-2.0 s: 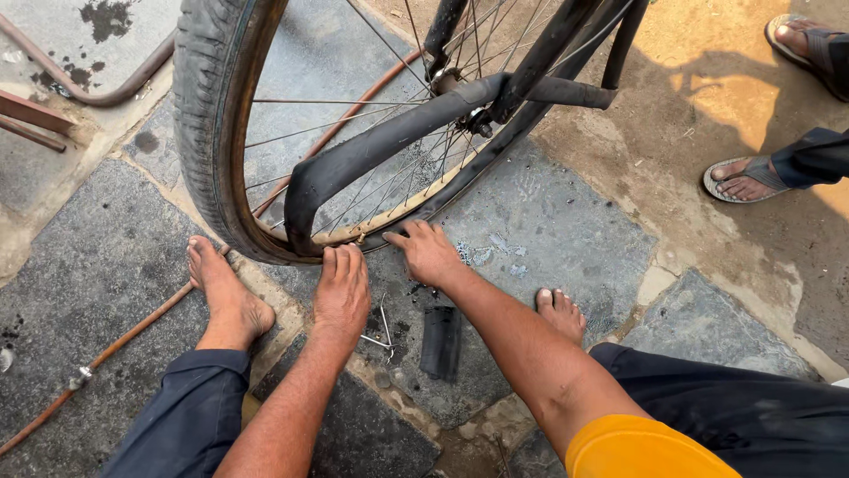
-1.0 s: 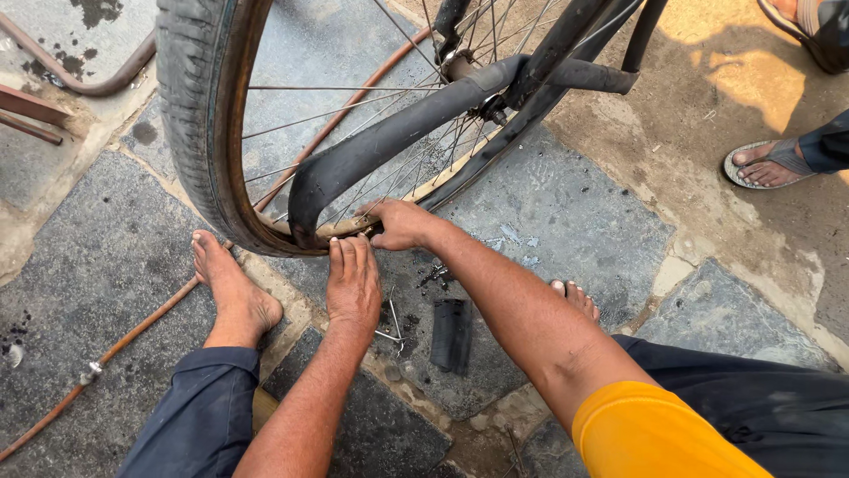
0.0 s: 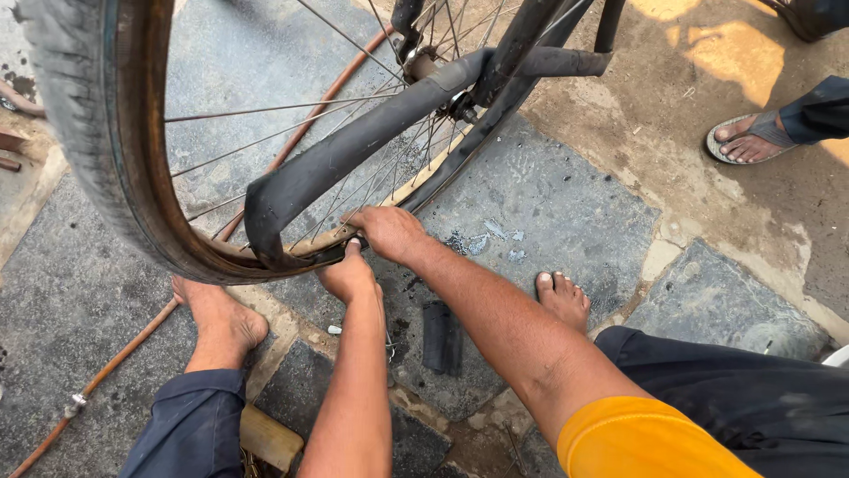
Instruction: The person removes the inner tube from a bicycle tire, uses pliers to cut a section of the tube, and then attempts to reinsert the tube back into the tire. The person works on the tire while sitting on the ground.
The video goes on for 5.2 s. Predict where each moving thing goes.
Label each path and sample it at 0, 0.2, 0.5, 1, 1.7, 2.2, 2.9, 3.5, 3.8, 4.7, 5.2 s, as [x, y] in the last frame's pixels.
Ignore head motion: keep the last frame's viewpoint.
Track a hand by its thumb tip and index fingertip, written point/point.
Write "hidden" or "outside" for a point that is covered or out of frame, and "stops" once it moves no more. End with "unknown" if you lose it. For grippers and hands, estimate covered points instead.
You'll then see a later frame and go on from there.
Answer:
bicycle wheel with tire: [318, 113] [311, 111] [341, 114] [329, 114] [352, 160] [372, 138] [382, 102] [386, 92] [378, 96] [381, 88] [384, 87]
black inner tube: [358, 137] [353, 138] [362, 120] [350, 123] [274, 148] [390, 104] [374, 68] [350, 59] [343, 64] stops
left hand: [352, 240]/[332, 240] [337, 254]/[320, 255] [307, 264]/[290, 266] [314, 260]/[297, 255] [248, 271]/[242, 228] [211, 204]/[277, 201] [200, 200]/[261, 194] [206, 216]/[244, 203] [207, 215]/[244, 202] [198, 214]/[248, 205] [203, 212]/[250, 202]
right hand: [366, 231]/[346, 218] [352, 241]/[333, 226] [328, 256]/[314, 239] [329, 249]/[316, 227] [302, 232]/[299, 223] [330, 339]/[327, 337] [317, 301]/[308, 287] [276, 234]/[269, 225] [279, 237]/[268, 225] [296, 256]/[269, 234] [302, 261]/[276, 232]

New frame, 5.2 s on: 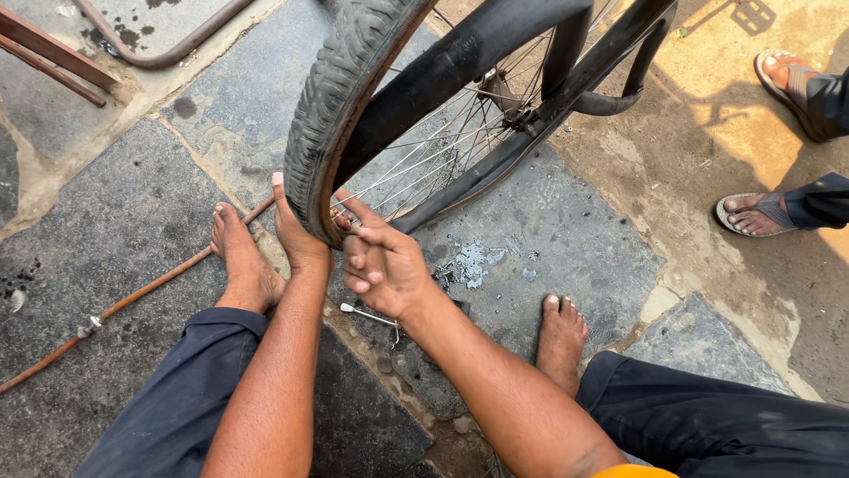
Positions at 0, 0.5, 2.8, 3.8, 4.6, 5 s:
bicycle wheel with tire: [444, 106] [438, 112] [428, 87] [440, 83] [425, 91] [433, 95]
black inner tube: [424, 82] [419, 85] [337, 218] [421, 230] [388, 226] [389, 229]
left hand: [272, 182]/[311, 182] [260, 182]/[306, 185] [414, 235]/[405, 234] [363, 278]/[392, 238] [279, 228]/[327, 189] [274, 224]/[335, 197]
right hand: [361, 238]/[339, 210] [376, 227]/[362, 222] outside unknown

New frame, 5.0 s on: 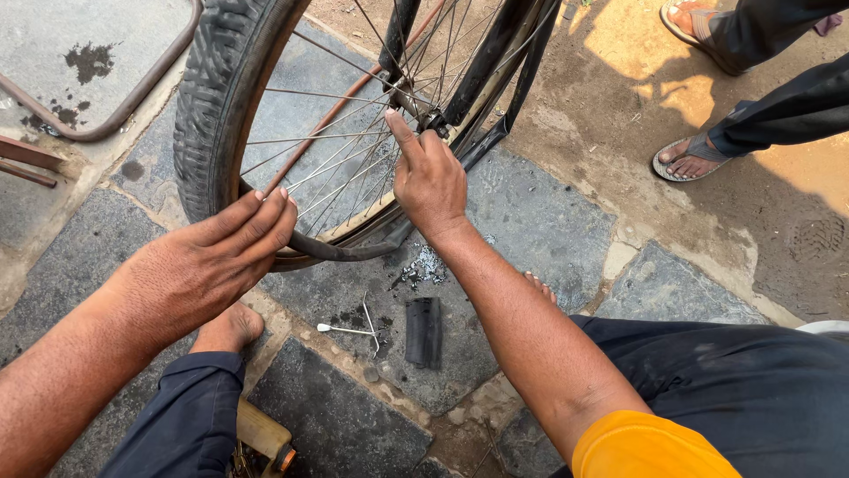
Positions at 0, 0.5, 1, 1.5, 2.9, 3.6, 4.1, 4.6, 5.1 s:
bicycle wheel with tire: [358, 117] [359, 113] [358, 121] [343, 127] [321, 140] [322, 122] [369, 109] [372, 109] [314, 102]
black inner tube: [338, 252] [268, 266] [346, 257] [383, 256] [387, 202] [326, 202] [361, 206] [356, 217] [380, 193]
left hand: [221, 270]/[277, 232] [219, 277]/[270, 231] [234, 267]/[252, 229] [207, 269]/[208, 240] [242, 294]/[249, 264] [146, 155]/[157, 168] [168, 142]/[183, 156] [254, 35]/[190, 27] [187, 213]/[204, 198]
right hand: [407, 156]/[390, 113] [352, 234]/[360, 195] [288, 263]/[287, 257] [274, 289]/[266, 266] [355, 270]/[334, 250] [279, 256]/[272, 218] [273, 260]/[274, 238] [266, 264]/[261, 239] [415, 164]/[417, 157]

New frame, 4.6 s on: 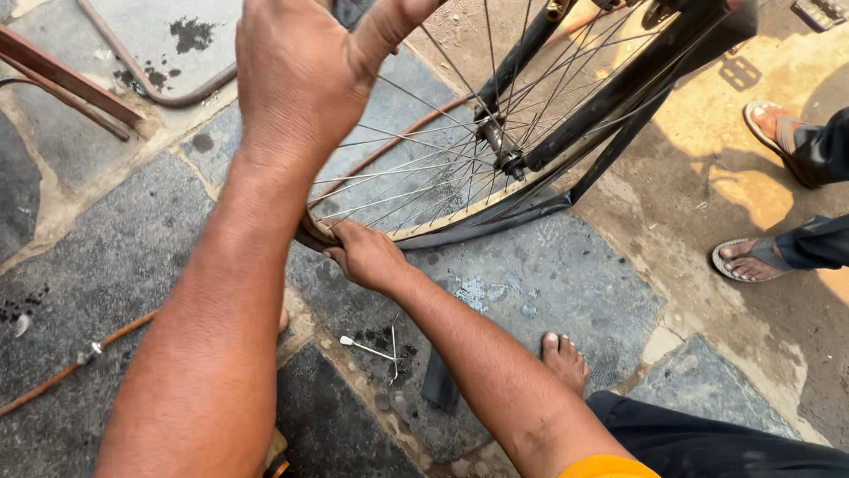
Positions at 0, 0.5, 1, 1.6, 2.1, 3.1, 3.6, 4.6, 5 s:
bicycle wheel with tire: [464, 119] [408, 102] [426, 105] [430, 106] [420, 121] [396, 114] [390, 118] [387, 129] [381, 122]
black inner tube: [464, 232] [507, 217] [507, 217] [507, 217] [507, 217] [507, 217] [507, 217] [492, 207] [469, 209]
left hand: [420, 28]/[347, 6] [282, 180]/[291, 168] [342, 55]/[310, 104] [352, 149]/[280, 126] [342, 127]/[310, 118] [325, 129]/[293, 86] [324, 133]/[273, 104] [434, 245]/[457, 209] [407, 250]/[411, 221]
right hand: [324, 245]/[325, 218] [493, 185]/[495, 177] [523, 166]/[539, 165] [517, 170]/[525, 168] [481, 221]/[488, 217] [447, 222]/[461, 214] [455, 259]/[449, 233] [654, 123]/[721, 107] [689, 103]/[734, 85]

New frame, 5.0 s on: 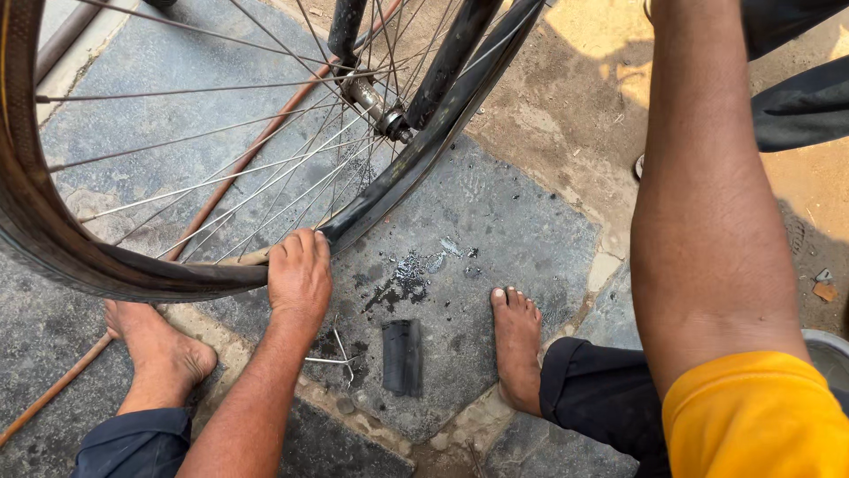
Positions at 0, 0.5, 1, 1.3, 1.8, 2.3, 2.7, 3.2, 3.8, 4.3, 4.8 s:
bicycle wheel with tire: [252, 126] [252, 146] [256, 170] [249, 173] [252, 155] [246, 152] [244, 147] [324, 147] [306, 160] [293, 166] [289, 164]
black inner tube: [365, 210] [358, 230] [288, 246] [274, 239] [283, 213] [301, 224] stops
black rubber piece: [401, 356] [401, 356] [398, 368] [352, 331] [341, 281] [332, 238] [331, 245] [307, 277] [299, 280] stops
left hand: [320, 264]/[315, 231] [331, 243]/[333, 231] [364, 209]/[362, 208] [367, 200]/[366, 202] [386, 167]/[391, 157] [291, 331]/[282, 317] [137, 219]/[189, 256] [81, 136]/[171, 159] [85, 141]/[169, 137] [78, 142]/[171, 144] [60, 159]/[150, 145]
right hand: [567, 37]/[606, 9] [479, 162]/[481, 152] [419, 378]/[415, 371] [385, 345]/[376, 336] [338, 236]/[333, 216] [360, 239]/[347, 232] [374, 251]/[351, 237] [359, 310]/[324, 274] [344, 309]/[321, 266] [325, 276]/[313, 268] [338, 310]/[318, 270]

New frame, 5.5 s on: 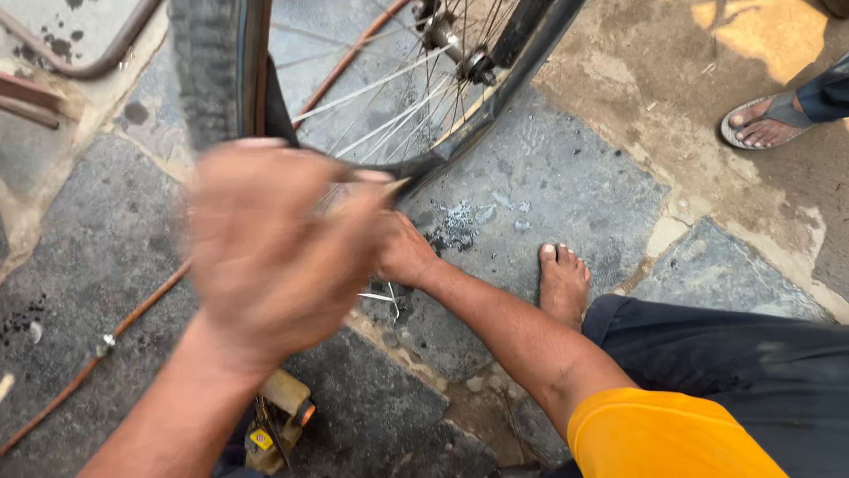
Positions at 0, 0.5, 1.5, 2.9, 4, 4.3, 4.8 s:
bicycle wheel with tire: [371, 86] [382, 89] [351, 87] [321, 116] [312, 103] stops
black inner tube: [405, 169] [380, 213] [419, 217] [409, 202] [439, 181] [420, 193] [448, 157]
left hand: [345, 210]/[335, 165] [279, 286]/[328, 238] [214, 239]/[229, 166] [323, 245]/[317, 230] [340, 254]/[335, 224] [355, 246]/[353, 225] [362, 245]/[362, 217]
right hand: [378, 258]/[362, 228] [372, 231]/[378, 198] [280, 239]/[259, 220] [369, 232]/[369, 213] [402, 217]/[391, 194] [449, 186]/[432, 166] [422, 209]/[406, 183]

